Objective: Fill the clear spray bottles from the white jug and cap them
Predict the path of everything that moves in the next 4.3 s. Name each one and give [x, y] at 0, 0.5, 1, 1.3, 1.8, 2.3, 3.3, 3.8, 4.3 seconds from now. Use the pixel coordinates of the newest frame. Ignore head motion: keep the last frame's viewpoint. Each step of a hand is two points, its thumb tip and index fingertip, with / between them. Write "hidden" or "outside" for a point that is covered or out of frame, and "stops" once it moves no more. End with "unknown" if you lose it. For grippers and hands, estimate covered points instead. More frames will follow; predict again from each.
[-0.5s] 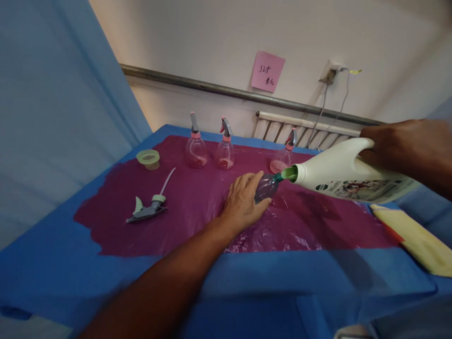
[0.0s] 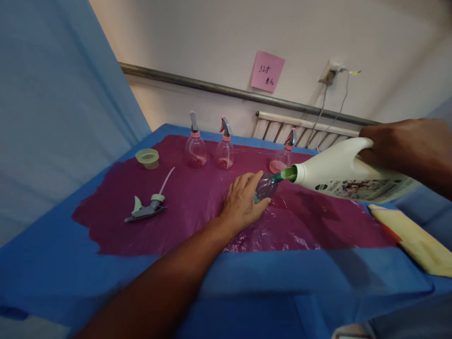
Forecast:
white jug with green spout: [345, 173] [345, 172] [345, 172] [345, 173] [345, 172] [345, 172] [347, 171] [336, 178] [337, 166]
right hand: [360, 150]/[370, 150] [361, 150]/[370, 150] [360, 150]/[369, 150] [362, 149]/[370, 149] [362, 148]/[372, 149] [364, 147]/[373, 149] [364, 149]/[373, 147] [349, 160]/[352, 156] [344, 162]/[345, 164]

